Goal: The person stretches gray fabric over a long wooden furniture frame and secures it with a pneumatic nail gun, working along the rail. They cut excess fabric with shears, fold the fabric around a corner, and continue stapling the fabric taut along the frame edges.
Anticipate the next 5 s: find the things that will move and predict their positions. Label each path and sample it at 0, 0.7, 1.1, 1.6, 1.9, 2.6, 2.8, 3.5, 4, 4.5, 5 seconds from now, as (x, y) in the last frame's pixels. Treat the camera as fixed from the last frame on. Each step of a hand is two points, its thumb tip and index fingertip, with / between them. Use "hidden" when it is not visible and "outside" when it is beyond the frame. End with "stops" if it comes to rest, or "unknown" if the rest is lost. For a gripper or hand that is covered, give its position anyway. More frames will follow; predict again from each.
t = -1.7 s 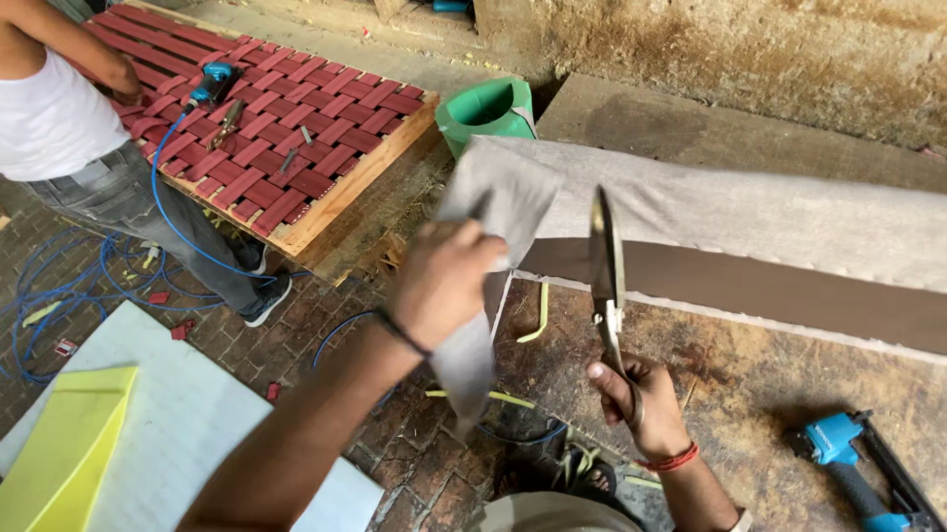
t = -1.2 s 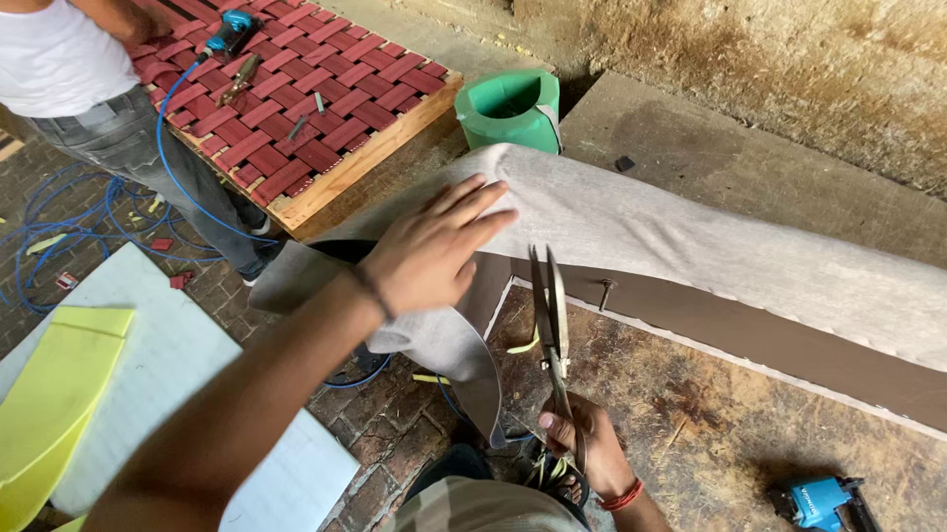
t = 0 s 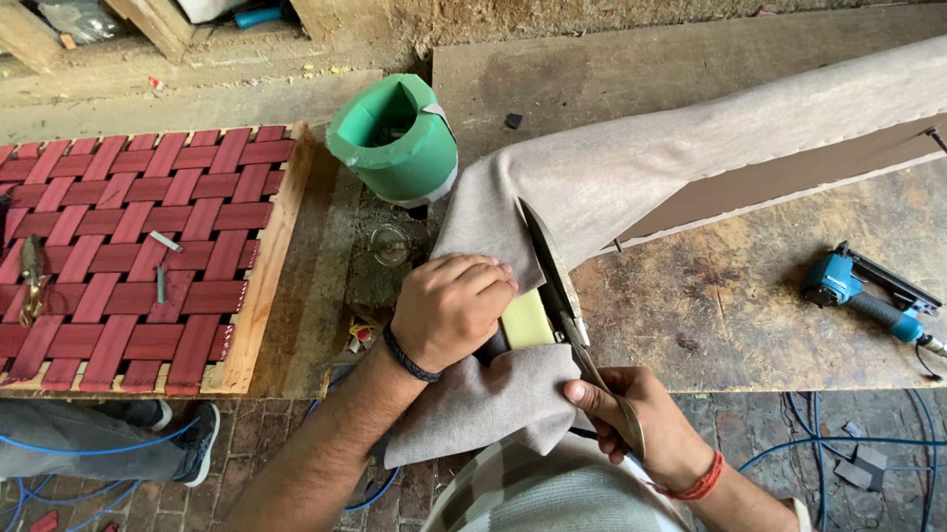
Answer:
large metal shears: (570, 325) (570, 319) (566, 322) (572, 319) (580, 311) (661, 309) (660, 260) stops
gray upholstery fabric: (540, 199) (547, 193) (547, 195) (549, 191) (553, 185) (570, 169) (558, 162) (557, 193) (578, 211) (552, 204) (547, 195)
left hand: (510, 279)/(505, 285) (494, 282)/(492, 297) (489, 281)/(480, 297) (482, 289)/(478, 301) (475, 285)/(472, 302) (452, 247)/(483, 240) (419, 241)/(451, 246) (514, 71)/(541, 95) (555, 198)/(578, 143) (488, 257)/(494, 176) (454, 188)/(465, 186)
right hand: (568, 385)/(580, 414) (567, 372)/(578, 401) (566, 378)/(579, 409) (567, 373)/(578, 412) (576, 374)/(600, 412) (664, 349)/(669, 344) (600, 308)/(597, 281) (552, 213)/(540, 226) (553, 264)/(545, 253) (537, 253)/(534, 237) (541, 241)/(538, 226)

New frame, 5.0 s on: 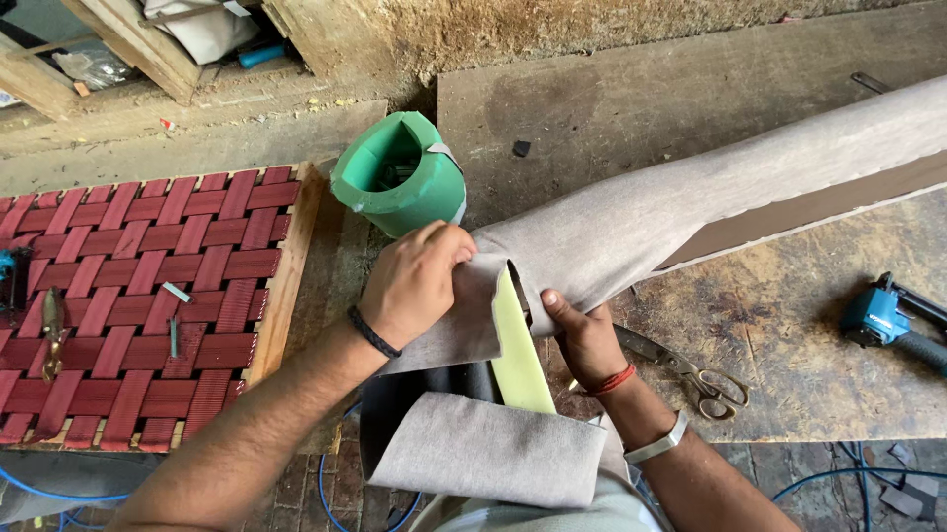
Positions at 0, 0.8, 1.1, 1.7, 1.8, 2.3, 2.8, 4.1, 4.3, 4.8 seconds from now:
large metal shears: (681, 366) (681, 366) (681, 366) (681, 366) (680, 358) (655, 371) (596, 384) (588, 392) (597, 387) (654, 365)
left hand: (453, 251)/(465, 249) (482, 284)/(494, 268) (523, 246)/(525, 213) (498, 255)/(508, 207) (493, 256)/(499, 208) (488, 257)/(496, 213) (497, 259)/(503, 214) (504, 262)/(508, 217) (503, 264)/(508, 218) (497, 265)/(504, 215)
right hand: (551, 294)/(548, 272) (530, 275)/(534, 298) (519, 266)/(518, 270) (618, 350)/(627, 340) (674, 382)/(684, 363) (661, 406)/(685, 414) (619, 441)/(644, 450) (592, 439)/(627, 476) (604, 446)/(640, 474) (669, 400)/(685, 391)

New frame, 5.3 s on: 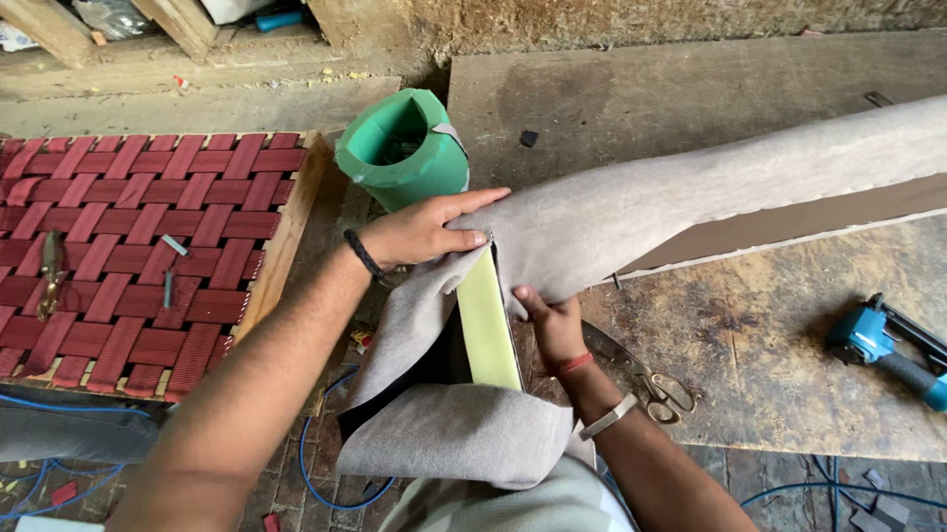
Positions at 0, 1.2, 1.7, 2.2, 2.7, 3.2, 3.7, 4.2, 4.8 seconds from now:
blue pneumatic staple gun: (885, 346) (885, 346) (814, 336) (540, 314) (530, 313) (528, 304) (634, 351) (768, 383) (768, 383)
gray upholstery fabric: (555, 233) (579, 226) (563, 212) (563, 207) (566, 208) (554, 207) (563, 211) (567, 209) (599, 246)
left hand: (479, 241)/(501, 193) (503, 255)/(520, 188) (500, 241)/(507, 164) (498, 193)/(525, 131) (493, 203)/(519, 148) (500, 232)/(520, 166) (533, 180)/(514, 175) (540, 179)/(531, 176) (638, 195)/(672, 191)
right hand: (522, 288)/(516, 280) (752, 341)/(766, 328) (791, 361)/(820, 336) (546, 345)/(541, 284) (538, 339)/(535, 293) (526, 331)/(521, 277) (635, 378)/(626, 332) (665, 293)/(650, 281) (679, 256)/(654, 261)

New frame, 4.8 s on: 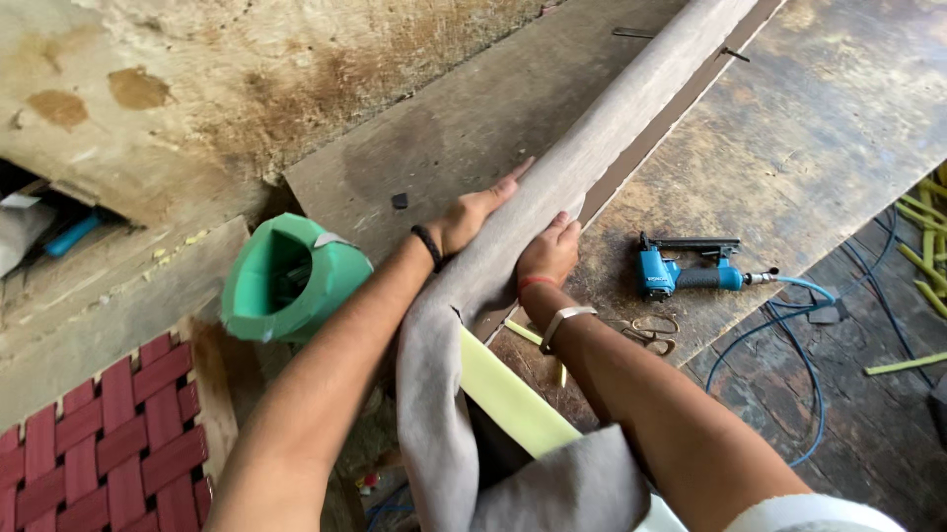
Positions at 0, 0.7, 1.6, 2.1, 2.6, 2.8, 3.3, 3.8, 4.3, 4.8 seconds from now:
blue pneumatic staple gun: (687, 266) (687, 266) (675, 261) (629, 222) (584, 249) (593, 253) (566, 278) (542, 302) (532, 330) (515, 334)
gray upholstery fabric: (503, 244) (513, 266) (501, 228) (506, 226) (509, 211) (511, 216) (515, 215) (487, 242) (479, 258) (480, 249)
left hand: (507, 186)/(528, 168) (547, 215)/(555, 153) (480, 217)/(533, 175) (484, 215)/(532, 172) (486, 214)/(533, 171) (482, 218)/(532, 173) (482, 222)/(532, 173) (460, 274)/(506, 212) (443, 287)/(495, 231) (449, 286)/(490, 223)
right hand: (565, 213)/(550, 228) (568, 218)/(556, 233) (636, 299)/(640, 245) (576, 253)/(580, 249) (547, 275)/(561, 279) (549, 285)/(551, 284) (522, 305)/(532, 308) (506, 329)/(514, 325) (505, 357)/(506, 344) (489, 359)/(489, 329)

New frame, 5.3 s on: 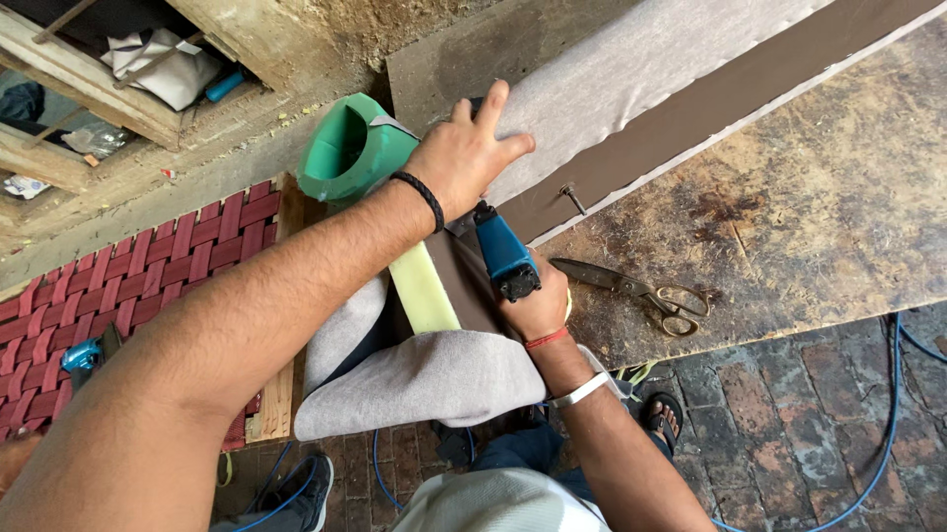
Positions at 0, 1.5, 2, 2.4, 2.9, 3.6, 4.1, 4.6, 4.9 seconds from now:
blue pneumatic staple gun: (505, 253) (648, 184) (710, 220) (654, 216) stops
gray upholstery fabric: (515, 166) (542, 146) (497, 141) (423, 170) (373, 183) (366, 170) (339, 173) (350, 163) (356, 165)
left hand: (472, 169)/(529, 143) (474, 167)/(548, 125) (476, 155)/(467, 91) (349, 317)/(294, 264) (252, 248)/(285, 225) (333, 353)/(260, 329) (306, 426)/(239, 417) (340, 332)/(286, 308) (343, 340)/(304, 305)
right hand: (504, 271)/(511, 262) (612, 210)/(616, 202) (689, 239)/(699, 212) (548, 222)/(544, 204) (539, 449)/(543, 441) (538, 223)/(526, 230) (531, 295)/(510, 293) (494, 379)/(468, 370) (655, 291)/(609, 273)

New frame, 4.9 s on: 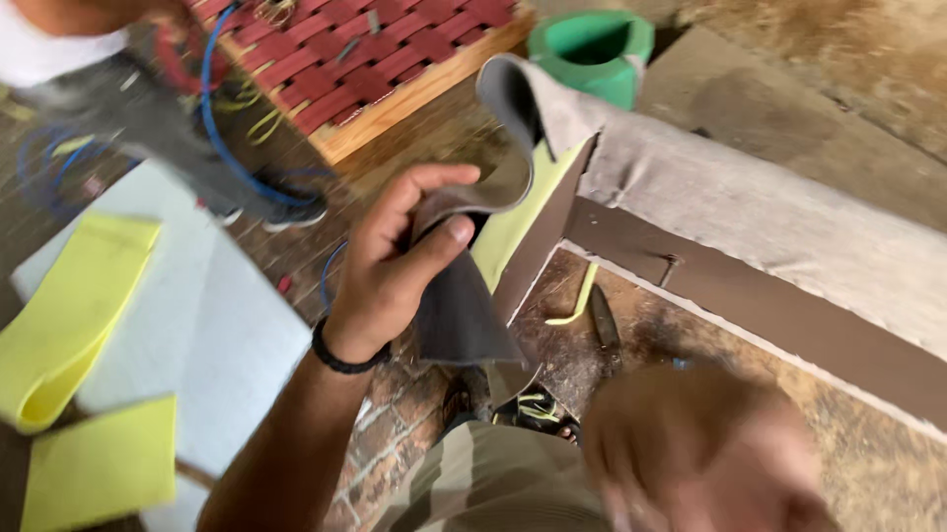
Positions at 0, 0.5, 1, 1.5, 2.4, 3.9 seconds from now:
gray upholstery fabric: (607, 145) (629, 162) (621, 155) (583, 133) (609, 137) (605, 167)
left hand: (463, 225)/(467, 175) (463, 261)/(477, 198) (411, 321)/(412, 228) (327, 261)/(334, 247) (546, 366)/(536, 357) (500, 218)/(509, 178)
right hand: (646, 433)/(637, 389) outside/(621, 484) (639, 456)/(647, 387) (469, 312)/(481, 245) (445, 283)/(461, 237) (542, 251)/(544, 230)

